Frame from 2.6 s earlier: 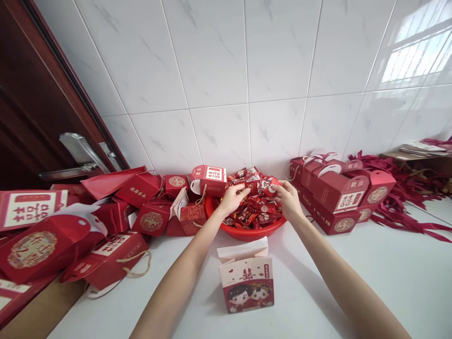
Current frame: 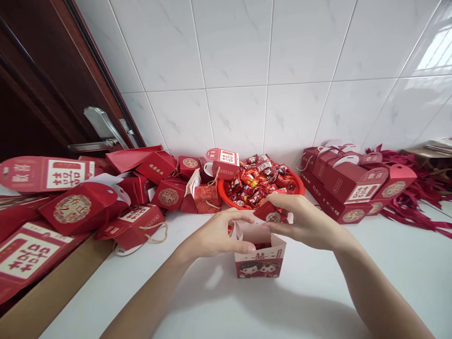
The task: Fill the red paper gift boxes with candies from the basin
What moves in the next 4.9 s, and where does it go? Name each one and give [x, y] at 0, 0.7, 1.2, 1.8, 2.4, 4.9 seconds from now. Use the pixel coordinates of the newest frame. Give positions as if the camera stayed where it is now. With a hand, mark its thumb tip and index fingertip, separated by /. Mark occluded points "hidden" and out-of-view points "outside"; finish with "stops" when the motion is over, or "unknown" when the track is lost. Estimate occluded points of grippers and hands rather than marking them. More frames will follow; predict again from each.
gift box with cartoon couple: [259, 254] [254, 250] [257, 234] [259, 247] [256, 246] [426, 216]
small red wrapped candy: hidden hidden [270, 330] [259, 248] hidden hidden
left hand: [256, 252]/[259, 225] [249, 206]/[257, 199] [283, 277]/[289, 278] [262, 263]/[269, 260] [244, 228]/[245, 215] [179, 187]/[181, 184]
right hand: [261, 224]/[271, 224] [269, 219]/[267, 221] [267, 219]/[270, 220] [264, 220]/[271, 222] [266, 222]/[271, 225] [365, 202]/[366, 201]

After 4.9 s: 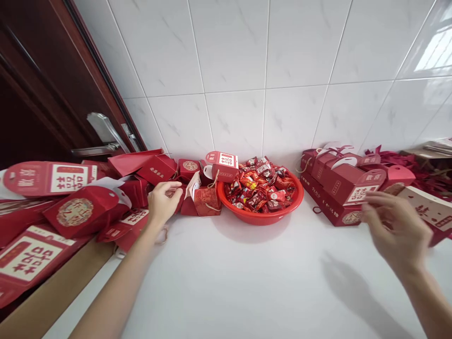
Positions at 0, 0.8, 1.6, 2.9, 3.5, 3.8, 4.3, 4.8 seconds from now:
red gift box with rope handles: [222, 166] [246, 186] [262, 267] [258, 255] [261, 256] [257, 254] stops
left hand: [179, 190]/[181, 187] [234, 181]/[237, 181] [262, 256]/[268, 250] [241, 264]/[256, 232] [262, 283]/[258, 233] [249, 243]/[251, 217] [247, 206]/[249, 197] [247, 206]/[251, 187]
right hand: [362, 204]/[362, 203] [309, 201]/[304, 201] [267, 274]/[260, 250] [273, 258]/[289, 254] [276, 268]/[280, 243] [281, 239]/[278, 222] [262, 184]/[262, 187] [265, 183]/[265, 184]

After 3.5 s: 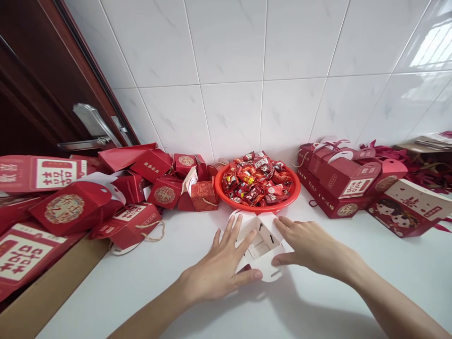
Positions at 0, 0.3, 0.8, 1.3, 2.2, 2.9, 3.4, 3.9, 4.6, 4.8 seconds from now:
left hand: [261, 274]/[256, 226] [248, 235]/[250, 210] [245, 200]/[246, 192] [244, 200]/[248, 181] [252, 186]/[249, 187] [234, 171]/[236, 169] [233, 186]/[236, 171] [232, 185]/[238, 167] [228, 196]/[238, 175] [227, 194]/[236, 176]
right hand: [274, 259]/[278, 235] [279, 231]/[276, 215] [260, 178]/[259, 181] [263, 177]/[262, 178] [259, 180]/[259, 181] [262, 173]/[267, 178] [267, 172]/[268, 173] [259, 183]/[256, 186] [260, 180]/[259, 184] [261, 180]/[259, 184]

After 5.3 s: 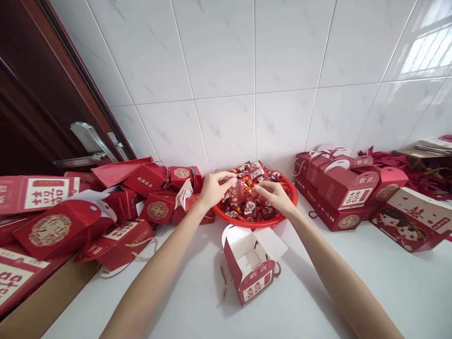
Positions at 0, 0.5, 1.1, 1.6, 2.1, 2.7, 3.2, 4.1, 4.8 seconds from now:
handful of red wrapped candies: [242, 192] [257, 189] [262, 187] [269, 183] [273, 183] stops
left hand: [237, 179]/[237, 179] [255, 190]/[259, 189] [258, 193]/[256, 190] [257, 188]/[258, 184] [245, 187]/[245, 178] [237, 184]/[235, 175] [240, 190]/[245, 182] [242, 183]/[243, 178] [245, 184]/[246, 176]
right hand: [253, 186]/[253, 194] [259, 182]/[260, 180] [263, 182]/[267, 180] [271, 175]/[273, 178] [274, 173]/[277, 177] [272, 175]/[274, 177] stops

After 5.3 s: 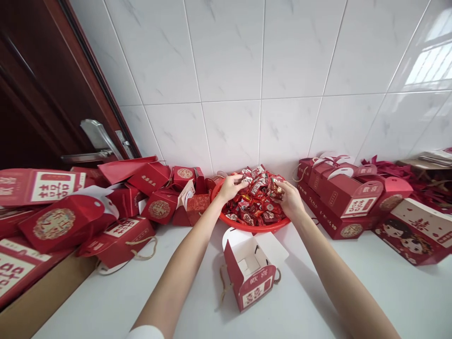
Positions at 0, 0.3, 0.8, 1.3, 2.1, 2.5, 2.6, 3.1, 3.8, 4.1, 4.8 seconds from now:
left hand: [250, 183]/[249, 179] [246, 181]/[247, 177] [246, 181]/[243, 188] [255, 174]/[253, 171] [256, 179]/[250, 177] [258, 169]/[249, 170] [258, 170]/[250, 172] [259, 179]/[255, 178] [256, 181]/[254, 177] [242, 166]/[241, 165] [247, 176]/[250, 163]

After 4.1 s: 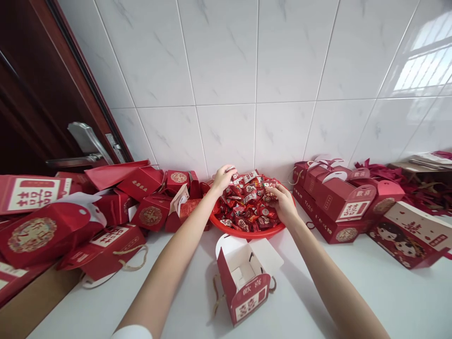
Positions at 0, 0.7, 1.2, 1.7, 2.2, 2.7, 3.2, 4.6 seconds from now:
left hand: [238, 171]/[236, 169] [243, 180]/[246, 167] [242, 176]/[242, 165] [264, 178]/[266, 169] [248, 192]/[248, 187] [244, 185]/[242, 182] [244, 198]/[246, 198] [247, 188]/[237, 188]
right hand: [265, 187]/[268, 188] [265, 189]/[267, 187] [260, 194]/[262, 189] [260, 193]/[261, 185] [265, 188]/[268, 185] [262, 191]/[267, 186] [258, 194]/[262, 188] [263, 192]/[266, 187]

